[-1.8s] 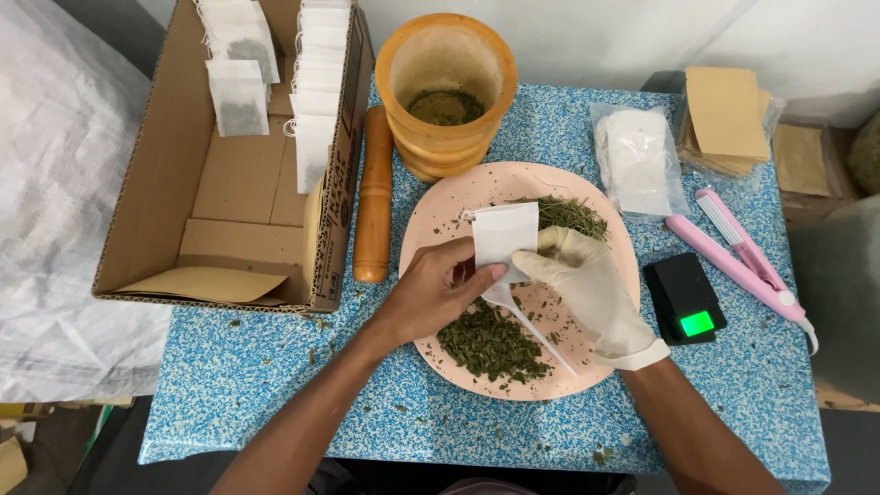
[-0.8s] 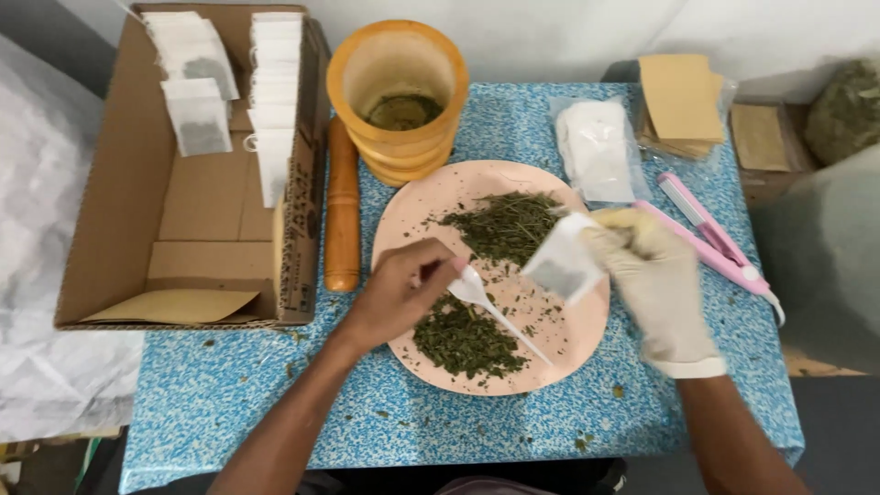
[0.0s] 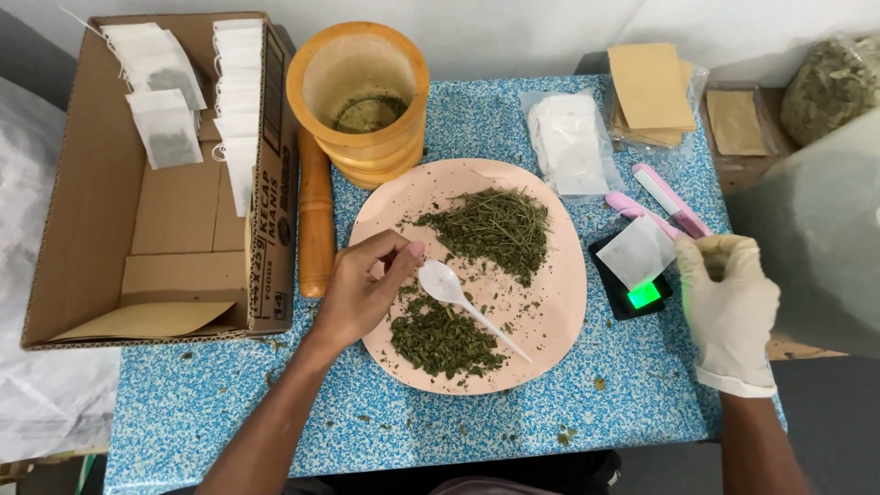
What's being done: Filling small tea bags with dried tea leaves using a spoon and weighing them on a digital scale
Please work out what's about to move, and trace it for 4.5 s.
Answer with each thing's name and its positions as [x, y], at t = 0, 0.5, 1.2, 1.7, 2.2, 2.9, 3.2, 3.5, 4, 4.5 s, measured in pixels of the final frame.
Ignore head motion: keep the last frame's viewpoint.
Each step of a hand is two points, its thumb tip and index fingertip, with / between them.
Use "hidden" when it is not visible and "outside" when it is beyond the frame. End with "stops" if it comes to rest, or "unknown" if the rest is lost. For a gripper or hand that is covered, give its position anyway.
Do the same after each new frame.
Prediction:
filled white tea bag: [637, 253] [635, 252] [607, 237] [404, 251] [171, 129] [252, 169] [253, 163] [258, 165] [257, 168] [244, 170]
left hand: [420, 252]/[424, 266] [419, 250]/[421, 267] [428, 266]/[431, 280] [372, 259]/[377, 238] [133, 107]/[126, 112] [241, 214]/[230, 203] [234, 201]/[225, 195] [246, 200]/[236, 198] stops
right hand: [682, 240]/[701, 251] [674, 241]/[691, 252] [638, 244]/[643, 231] [431, 242]/[430, 234] [204, 95]/[240, 109] [265, 134]/[278, 132] [266, 126]/[278, 116] [290, 115]/[284, 117] [290, 105]/[272, 112] [239, 113]/[218, 103]

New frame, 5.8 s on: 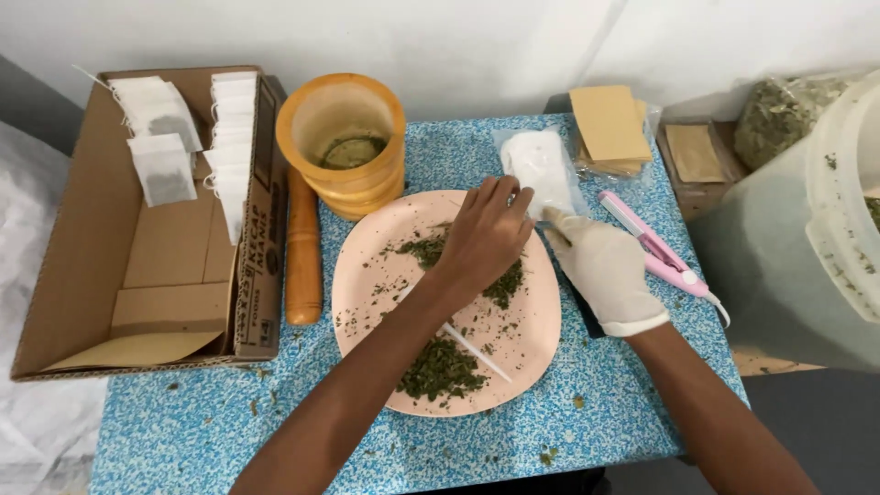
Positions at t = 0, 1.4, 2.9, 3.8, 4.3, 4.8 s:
empty white drawstring tea bag: hidden [445, 270] [425, 289] [419, 290] [402, 280] [403, 280]
left hand: [532, 219]/[528, 199] [423, 268]/[415, 282] [421, 297]/[426, 298] [420, 286]/[403, 287] [409, 279]/[399, 263] [408, 277]/[409, 263]
right hand: [550, 235]/[549, 211] [462, 271]/[462, 246] [440, 289]/[427, 276] [447, 281]/[460, 273] [446, 285]/[452, 275] [448, 285]/[442, 275]

